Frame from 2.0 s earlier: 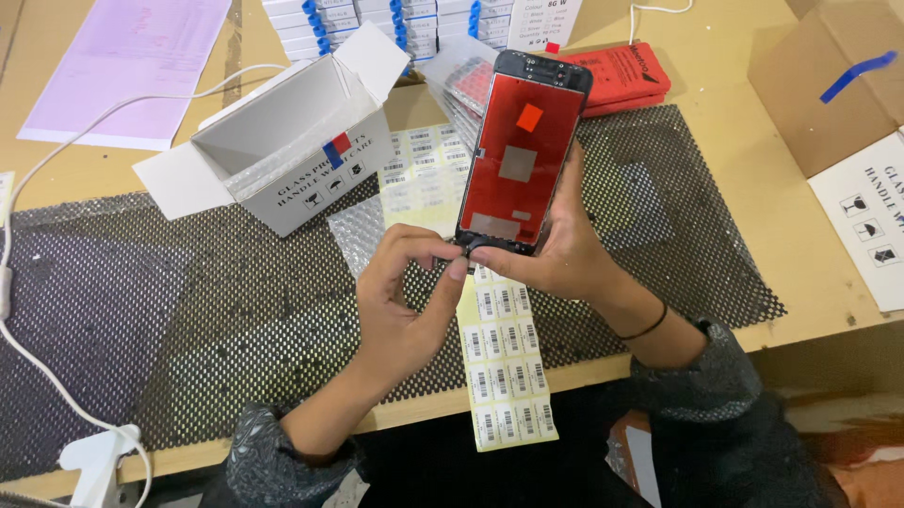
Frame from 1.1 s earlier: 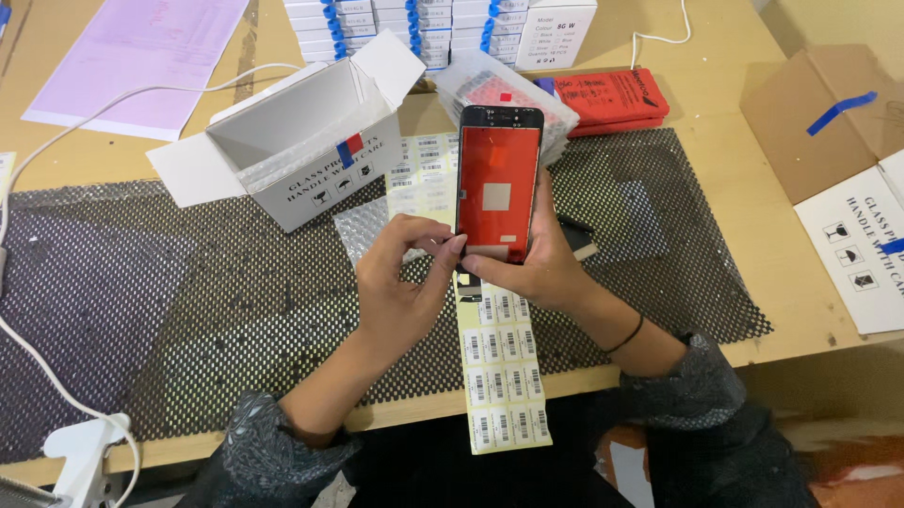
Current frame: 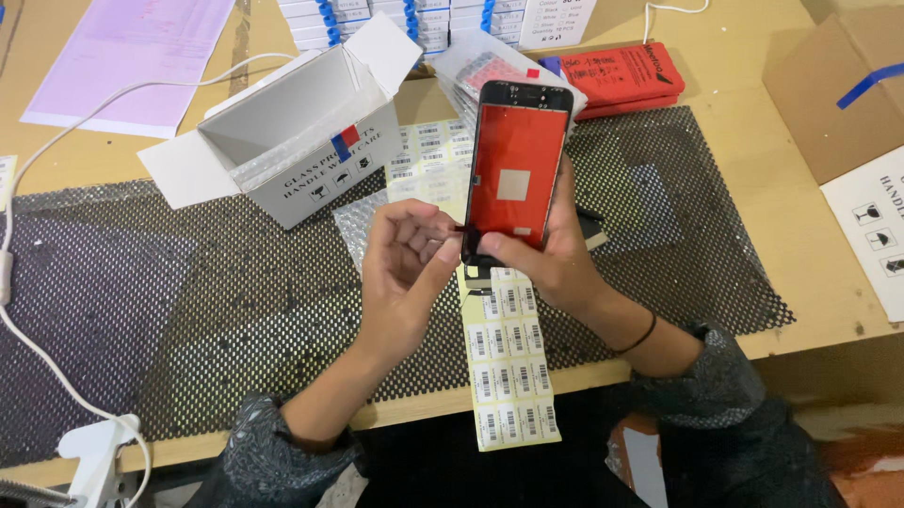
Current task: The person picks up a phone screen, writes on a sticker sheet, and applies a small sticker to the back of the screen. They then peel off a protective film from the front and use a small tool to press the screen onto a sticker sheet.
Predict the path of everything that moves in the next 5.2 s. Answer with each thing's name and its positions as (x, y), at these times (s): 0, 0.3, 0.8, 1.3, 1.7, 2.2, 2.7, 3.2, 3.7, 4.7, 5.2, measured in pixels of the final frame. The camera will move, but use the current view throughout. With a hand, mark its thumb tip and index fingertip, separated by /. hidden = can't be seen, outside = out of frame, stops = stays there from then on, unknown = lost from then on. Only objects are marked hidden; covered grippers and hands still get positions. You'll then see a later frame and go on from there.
phone screen with black front and red back: (517, 175) (541, 160) (562, 147) (584, 149) (575, 153) (578, 154) (580, 155) (590, 161) (609, 191) (537, 160) (488, 193)
left hand: (451, 244)/(429, 208) (435, 257)/(456, 204) (483, 267)/(474, 261) (493, 257)/(479, 248) (483, 259)/(472, 252) (483, 263)/(475, 255) (479, 260)/(476, 259) (480, 273)/(477, 272) (485, 298)/(475, 293) (468, 281)/(448, 208) (495, 284)/(450, 217)
right hand: (490, 243)/(531, 146) (500, 238)/(563, 129) (489, 239)/(587, 128) (500, 235)/(612, 135) (494, 234)/(592, 137) (501, 234)/(609, 135) (500, 228)/(621, 142) (506, 237)/(637, 152) (516, 264)/(600, 204) (525, 213)/(562, 116) (511, 250)/(503, 151)

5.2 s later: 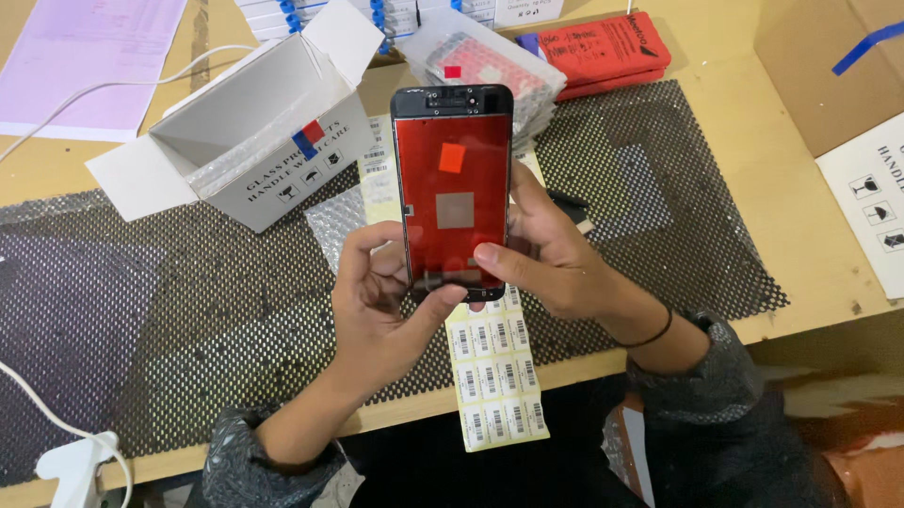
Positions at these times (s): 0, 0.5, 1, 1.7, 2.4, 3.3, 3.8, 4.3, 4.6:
phone screen with black front and red back: (453, 192) (445, 197) (455, 181) (487, 230) (478, 225) (452, 204) (387, 173) (392, 168) (387, 165)
clear protective film with red tab: hidden hidden hidden (487, 227) (478, 220) (462, 199) (503, 232) (516, 213) (508, 209)
left hand: (466, 289)/(414, 220) (450, 274)/(409, 247) (443, 266)/(418, 223) (471, 275)/(481, 246) (491, 291)/(491, 237) (467, 285)/(441, 232) (428, 270)/(347, 185) (435, 280)/(331, 183) (430, 272)/(330, 175)
right hand: (482, 252)/(468, 145) (458, 290)/(451, 162) (464, 265)/(466, 142) (513, 179)/(516, 130) (497, 172)/(494, 132) (469, 241)/(481, 234) (580, 207)/(584, 206) (602, 160)/(600, 156) (596, 166)/(592, 162)

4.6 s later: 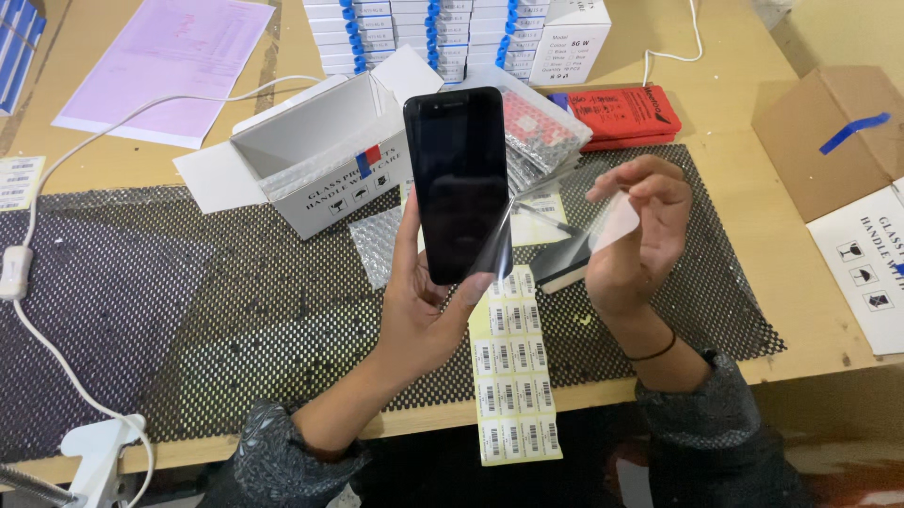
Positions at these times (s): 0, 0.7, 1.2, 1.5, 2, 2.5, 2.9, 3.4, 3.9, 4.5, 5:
phone screen with black front and red back: (460, 186) (465, 189) (457, 186) (446, 183) (511, 234) (523, 262) (514, 248) (498, 211) (500, 210) (489, 199) (490, 196)
clear protective film with red tab: (557, 233) (511, 255) (482, 300) (479, 289) (527, 225) (516, 247) (522, 237) (513, 209) (507, 207) (490, 199) (492, 196)
left hand: (484, 281)/(411, 190) (478, 282)/(415, 201) (480, 272)/(414, 194) (471, 275)/(415, 214) (493, 267)/(498, 238) (473, 255)/(496, 246) (456, 250)/(483, 256) (436, 228)/(464, 232) (439, 231)/(465, 229) (438, 228)/(467, 213) (444, 237)/(470, 218)
right hand: (638, 203)/(632, 200) (537, 294)/(551, 295) (451, 394)/(450, 392) (459, 381)/(472, 371) (564, 201)/(565, 204) (578, 179)/(573, 178) (579, 181)/(580, 181) (576, 175)/(574, 176) (601, 156)/(595, 151) (484, 245)/(475, 231) (514, 215)/(517, 179)

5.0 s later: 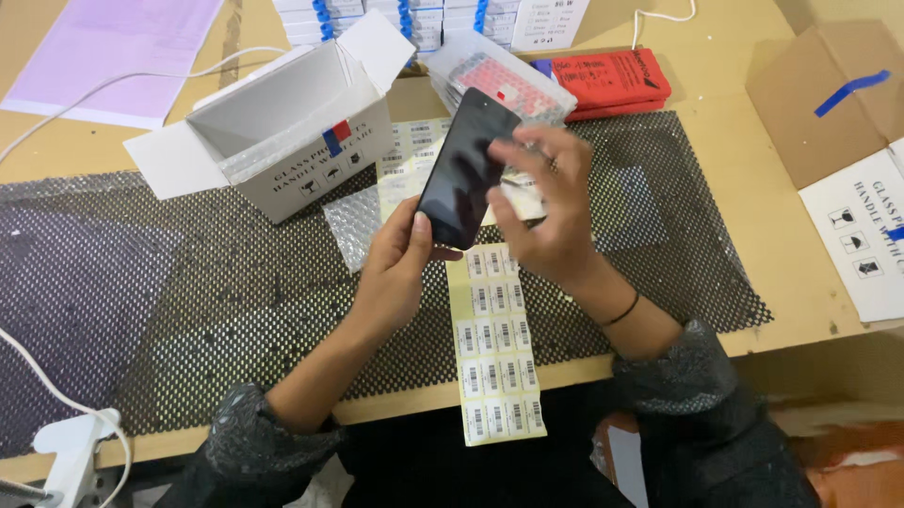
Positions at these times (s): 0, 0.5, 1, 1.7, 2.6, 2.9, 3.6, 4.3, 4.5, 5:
phone screen with black front and red back: (466, 169) (486, 193) (478, 272) stops
clear protective film with red tab: (466, 169) (485, 193) (479, 272) (475, 271) (474, 266) (474, 265) (476, 272) stops
black squeegee with felt edge: (554, 245) (554, 245) (534, 249) (560, 250) (481, 342) (480, 342) (471, 320) (475, 226) (518, 199) (566, 181)
left hand: (419, 215)/(447, 193) (468, 257)/(471, 240) (468, 210)/(465, 206) (471, 226)/(469, 220) (479, 221)/(469, 225) (479, 210)/(468, 217) (477, 191)/(463, 182) (437, 220)/(431, 226) (450, 244)/(438, 241) (458, 261)/(458, 243)
right hand: (492, 188)/(493, 149) (522, 168)/(505, 144) (521, 232)/(516, 215) (558, 262)/(564, 248) (478, 362)/(469, 349) (478, 363)/(468, 350) (473, 330)/(457, 324) (465, 220)/(453, 223) (520, 197)/(509, 168) (547, 219)/(558, 187)

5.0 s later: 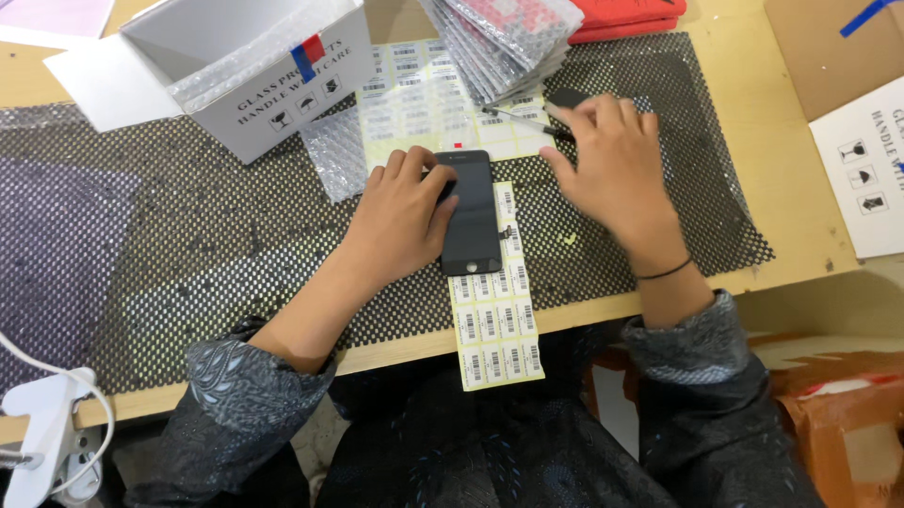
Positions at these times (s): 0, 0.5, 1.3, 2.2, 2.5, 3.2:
phone screen with black front and red back: (468, 213) (468, 213) (469, 215) (469, 215) (468, 215) (412, 181)
black squeegee with felt edge: (569, 107) (576, 112) (502, 235) (555, 207) (529, 189) (529, 189)
left hand: (449, 201)/(449, 181) (453, 203)/(449, 181) (455, 209)/(452, 185) (454, 211)/(445, 184) (449, 194)/(433, 188) (402, 140)/(422, 196)
right hand: (546, 154)/(558, 117) (591, 112)/(590, 95) (498, 237)/(474, 216) (550, 203)/(534, 191) (491, 194)/(508, 189) (453, 173)/(419, 149)

